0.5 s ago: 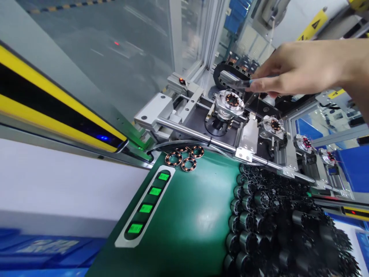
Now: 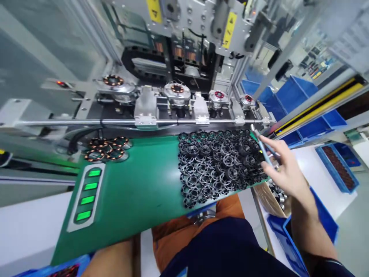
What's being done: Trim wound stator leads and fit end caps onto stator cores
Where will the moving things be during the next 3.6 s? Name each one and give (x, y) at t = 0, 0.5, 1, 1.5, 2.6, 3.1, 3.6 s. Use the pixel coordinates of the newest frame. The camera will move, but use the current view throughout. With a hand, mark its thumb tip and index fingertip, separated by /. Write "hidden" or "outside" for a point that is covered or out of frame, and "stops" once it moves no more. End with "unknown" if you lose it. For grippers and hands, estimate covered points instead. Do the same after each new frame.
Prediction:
blue-handled wire cutters: (263, 145) (257, 154) stops
copper-wound stator: (113, 80) (113, 80) (115, 83) (114, 82) (145, 175) stops
copper-wound stator: (177, 89) (177, 89) (174, 90) (178, 89) (157, 168) stops
red-wound stator: (219, 95) (219, 95) (219, 95) (219, 95) (219, 95) (215, 96) (219, 70)
red-wound stator: (248, 99) (248, 99) (248, 99) (248, 99) (248, 99) (244, 101) (274, 145)
right hand: (262, 160)/(257, 134) (255, 159)/(251, 139) (181, 104)/(177, 95) (164, 95)/(173, 93) (246, 85)/(256, 94) (241, 108)/(244, 107) (274, 157)/(273, 157)

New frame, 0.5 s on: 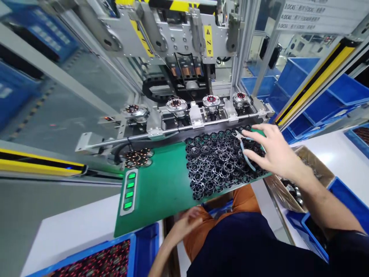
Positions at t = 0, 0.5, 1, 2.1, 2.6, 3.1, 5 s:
copper-wound stator: (132, 109) (132, 109) (134, 108) (160, 174) stops
copper-wound stator: (176, 102) (173, 104) (177, 102) (171, 169) stops
red-wound stator: (211, 99) (211, 99) (211, 99) (211, 99) (210, 100) (201, 77) (154, 186)
red-wound stator: (241, 96) (241, 96) (241, 96) (241, 96) (238, 98) (251, 135) (168, 180)
right hand: (242, 151)/(240, 133) (178, 114)/(176, 107) (166, 109)/(173, 107) (233, 82)/(245, 88) (236, 106)/(240, 104) (250, 145)/(253, 146) (260, 207)/(257, 189)

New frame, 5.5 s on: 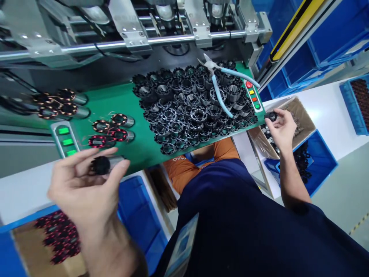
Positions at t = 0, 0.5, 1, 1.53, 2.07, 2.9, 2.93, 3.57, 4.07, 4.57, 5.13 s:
stator core with black end caps: (105, 165) (121, 162) (120, 161) (97, 161) (131, 161) outside outside outside outside stops
stator core with black end caps: (272, 117) (272, 116) (266, 115) (276, 114) (267, 115) outside outside outside outside outside outside
stator core with black end caps: hidden hidden hidden hidden hidden hidden hidden hidden hidden (160, 131) (63, 182)
stator core with black end caps: hidden hidden hidden hidden hidden hidden hidden hidden hidden (176, 125) (280, 127)
left hand: (130, 163)/(103, 147) (133, 157)/(115, 150) (132, 160)/(115, 157) (115, 166)/(77, 154) (135, 158)/(122, 155) outside outside (177, 33)/outside (137, 61)/(116, 40) (168, 132)/(165, 129) (102, 186)/(39, 176)
right hand: (265, 118)/(272, 111) (264, 117)/(272, 110) (260, 118)/(269, 111) (269, 118)/(276, 115) (262, 116)/(269, 109) outside outside (209, 0)/outside (179, 20)/outside (172, 125)/(177, 125) (274, 150)/(294, 113)

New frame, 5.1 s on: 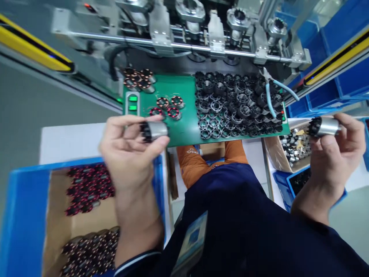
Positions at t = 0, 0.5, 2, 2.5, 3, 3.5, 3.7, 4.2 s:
stator core with black end caps: (154, 131) (169, 134) (103, 33) outside outside outside outside outside
stator core with black end caps: (324, 127) (294, 130) hidden outside outside outside outside outside
left hand: (175, 142)/(141, 123) (179, 136)/(167, 127) (144, 59)/(97, 15) outside outside outside outside (150, 23)/outside
right hand: (316, 143)/(338, 118) (285, 129)/(292, 125) unknown

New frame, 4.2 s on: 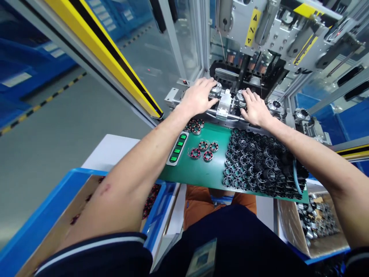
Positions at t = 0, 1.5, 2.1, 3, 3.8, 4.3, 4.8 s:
red-wound stator: (195, 154) (195, 154) (195, 154) (229, 240) (243, 244) (248, 237) (244, 241)
stator core with black end caps: (303, 114) (296, 119) (306, 116) hidden hidden hidden hidden
left hand: (218, 102)/(216, 85) (216, 99)/(217, 87) (196, 162)/(179, 147) (236, 250)/(225, 222) unknown
right hand: (241, 113)/(242, 93) (290, 122)/(293, 114) (311, 176)/(318, 171) (265, 231)/(265, 213) (242, 249)/(241, 229) (250, 249)/(251, 225) (246, 254)/(248, 226)

